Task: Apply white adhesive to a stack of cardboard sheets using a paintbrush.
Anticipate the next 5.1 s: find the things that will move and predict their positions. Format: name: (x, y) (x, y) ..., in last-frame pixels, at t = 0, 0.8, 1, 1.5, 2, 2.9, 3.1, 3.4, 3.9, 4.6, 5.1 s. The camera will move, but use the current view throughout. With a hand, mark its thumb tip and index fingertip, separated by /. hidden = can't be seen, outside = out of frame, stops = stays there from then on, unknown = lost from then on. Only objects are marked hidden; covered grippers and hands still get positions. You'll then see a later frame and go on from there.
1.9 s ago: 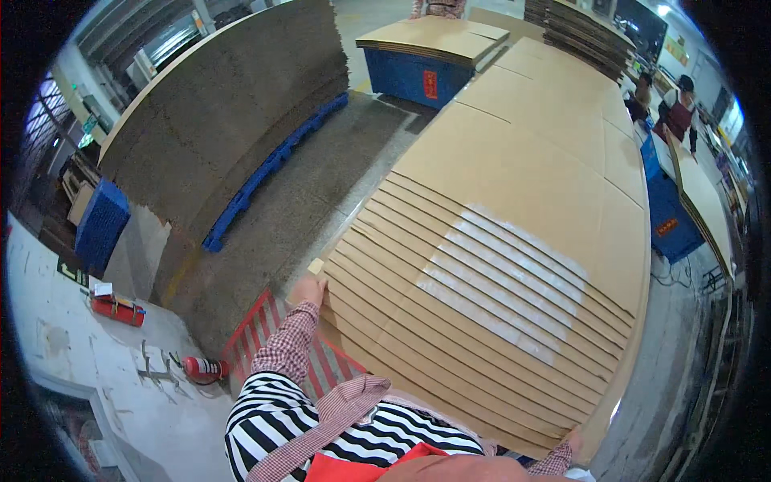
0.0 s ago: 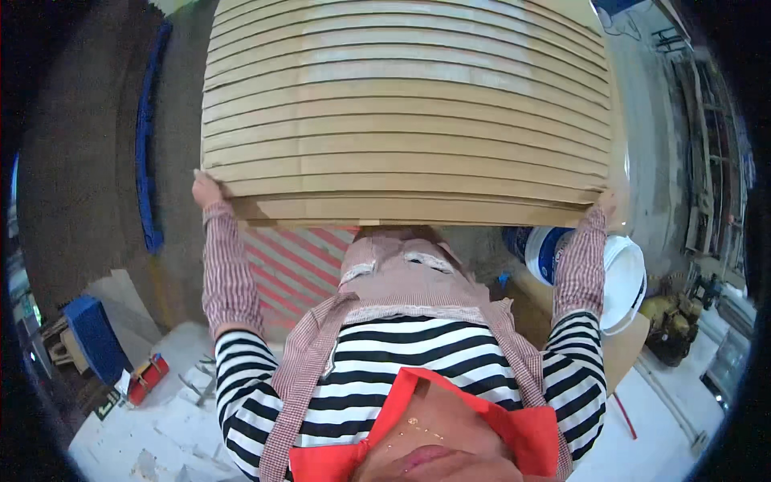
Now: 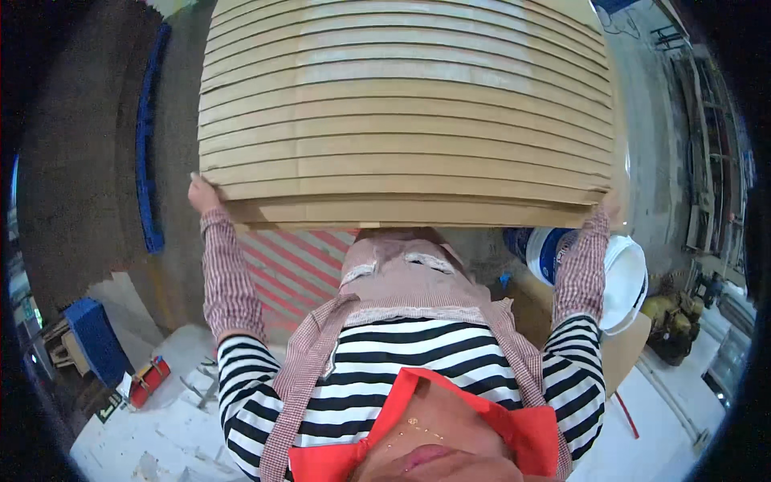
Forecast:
fanned stack of cardboard sheets: (407, 78) (414, 63) (407, 68) (404, 72) (414, 42) (407, 53) (421, 25) (410, 12) (418, 22) (411, 30) (412, 65)
left hand: (194, 170)/(205, 175) (190, 170)/(200, 174) (185, 173)/(199, 174) (189, 166)/(197, 177) (186, 167)/(197, 173) (212, 161)/(207, 174) (216, 157)/(206, 175) (218, 158)/(210, 175) (218, 160)/(211, 174) (217, 162)/(209, 176) (202, 167)/(219, 172)
right hand: (615, 187)/(610, 190) (613, 182)/(610, 186) (618, 189)/(615, 187) (604, 181)/(600, 189) (610, 182)/(606, 187) (589, 179)/(592, 195) (592, 177)/(592, 190) (595, 181)/(595, 191) (592, 178)/(592, 189) (592, 174)/(597, 185) (595, 179)/(600, 192)

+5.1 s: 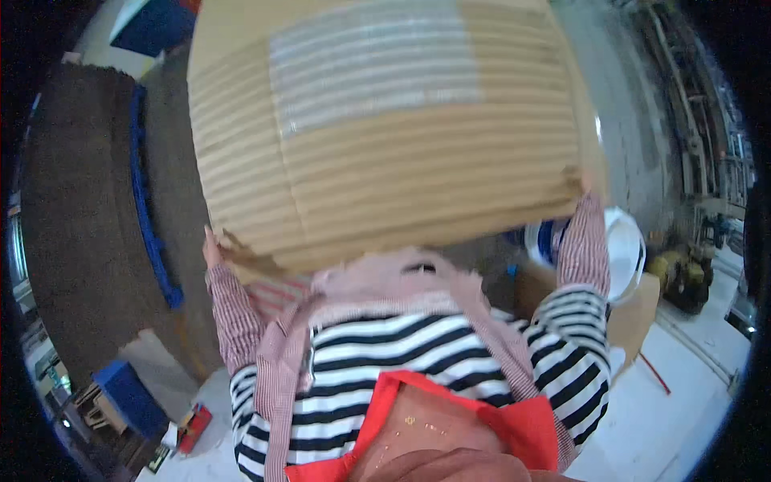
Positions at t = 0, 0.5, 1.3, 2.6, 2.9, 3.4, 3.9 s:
fanned stack of cardboard sheets: (379, 96) (372, 39) (380, 97) (391, 136) (387, 139) (379, 125) (366, 130)
left hand: (207, 227)/(223, 228) (218, 225)/(226, 232) (214, 232)/(220, 240) (205, 237)/(209, 247) (204, 239)/(210, 251) (213, 240)/(215, 248) (221, 248)/(216, 246)
right hand: (576, 160)/(584, 170) (574, 161)/(579, 170) (579, 172)/(577, 181) (576, 191)/(573, 197) (575, 191)/(574, 196) (582, 191)/(580, 197) (586, 187)/(588, 189)

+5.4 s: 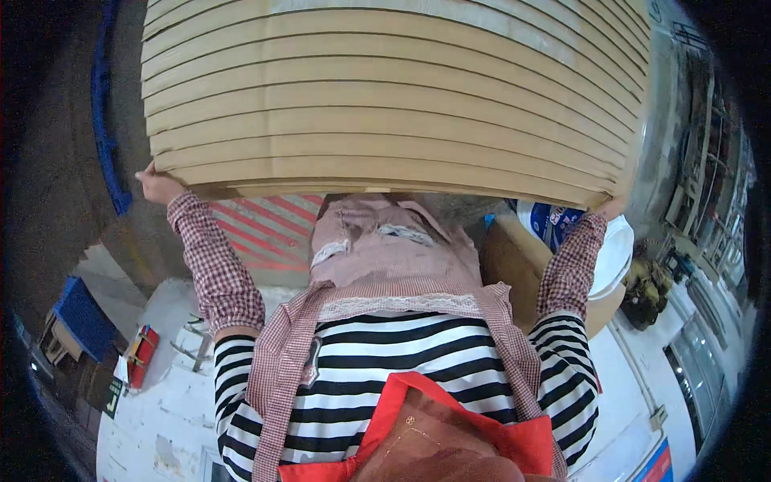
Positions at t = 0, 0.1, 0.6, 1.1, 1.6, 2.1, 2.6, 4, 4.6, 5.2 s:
fanned stack of cardboard sheets: (398, 66) (392, 62) (399, 74) (427, 34) (440, 34) (450, 33) outside (435, 33) (438, 38) outside
left hand: (140, 174)/(160, 156) (142, 172)/(160, 156) (141, 164)/(153, 167) (148, 156)/(158, 161) (148, 157)/(159, 163) (157, 153)/(158, 157) (161, 141)/(166, 156) (158, 150)/(163, 155) (155, 154)/(165, 156) (160, 161)/(167, 164)
right hand: (614, 188)/(612, 189) (611, 189)/(609, 191) (602, 179)/(599, 184) (604, 180)/(597, 183) (605, 187)/(602, 188) (599, 177)/(596, 181) (592, 166)/(593, 171) (607, 171)/(601, 177) (599, 182)/(591, 185) (584, 180)/(586, 179)

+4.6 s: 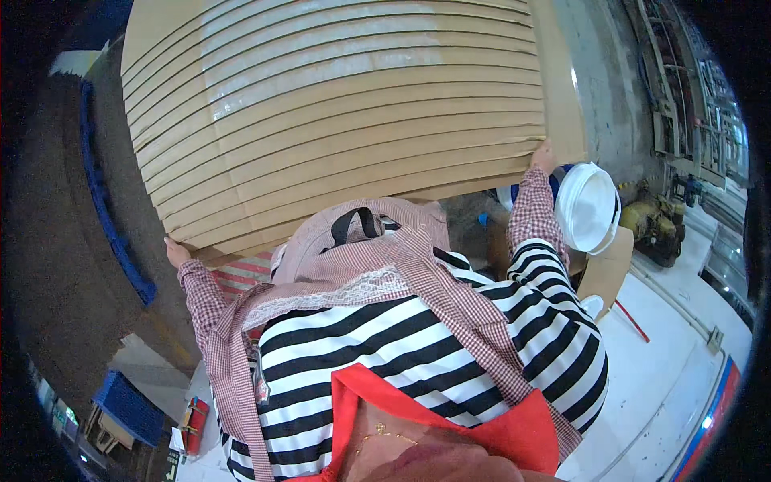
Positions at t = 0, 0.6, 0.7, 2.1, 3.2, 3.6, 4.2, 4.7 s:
fanned stack of cardboard sheets: (331, 84) (310, 24) (309, 23) (333, 75) (335, 68) stops
paintbrush with red-tipped handle: (569, 344) (569, 344) (569, 344) (569, 344) (569, 344) (558, 350) (619, 337) (590, 221)
left hand: (165, 236)/(174, 237) (170, 240)/(177, 242) (172, 239)/(177, 242) (174, 231)/(176, 236) (465, 198)/(487, 166) (459, 187)/(479, 157) (467, 201)/(477, 164) (470, 203)/(476, 167)
right hand: (548, 138)/(545, 145) (537, 143)/(541, 142) (538, 142)/(542, 140) (543, 139)/(542, 142) (536, 336)/(530, 330) (544, 364)/(546, 355) (594, 295)/(588, 292) (592, 222)/(592, 217)

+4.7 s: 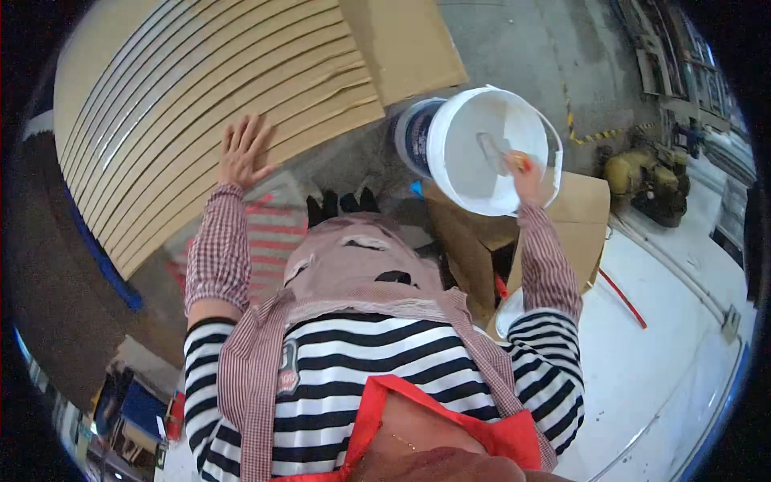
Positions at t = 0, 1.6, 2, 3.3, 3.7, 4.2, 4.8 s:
paintbrush with red-tipped handle: (502, 159) (547, 172) (439, 78) (184, 211) (197, 201) (203, 174) (229, 131)
left hand: (276, 166)/(268, 126) (288, 168)/(279, 128) (148, 197)/(135, 193) unknown
right hand: (508, 161)/(510, 154) (565, 169)/(554, 164) (469, 118)/(452, 102) (180, 213)/(172, 215) (197, 210)/(189, 211) (197, 185)/(192, 181) (220, 139)/(213, 135)

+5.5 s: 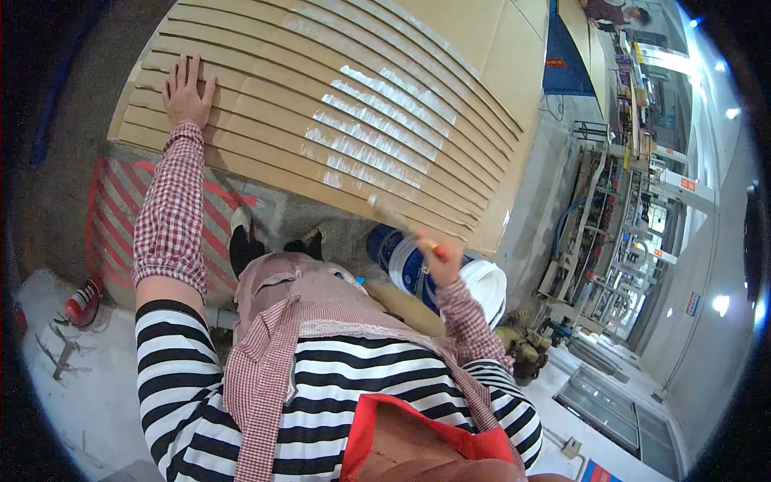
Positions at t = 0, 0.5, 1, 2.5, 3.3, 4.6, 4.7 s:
paintbrush with red-tipped handle: (405, 225) (394, 233) (384, 255) (451, 125) (373, 167) (353, 237) (367, 221)
right hand: (424, 237)/(425, 226) (401, 254)/(402, 243) (394, 273)/(394, 263) (461, 147)/(464, 139) (389, 182)/(385, 171) (362, 257)/(360, 245) (383, 243)/(382, 230)

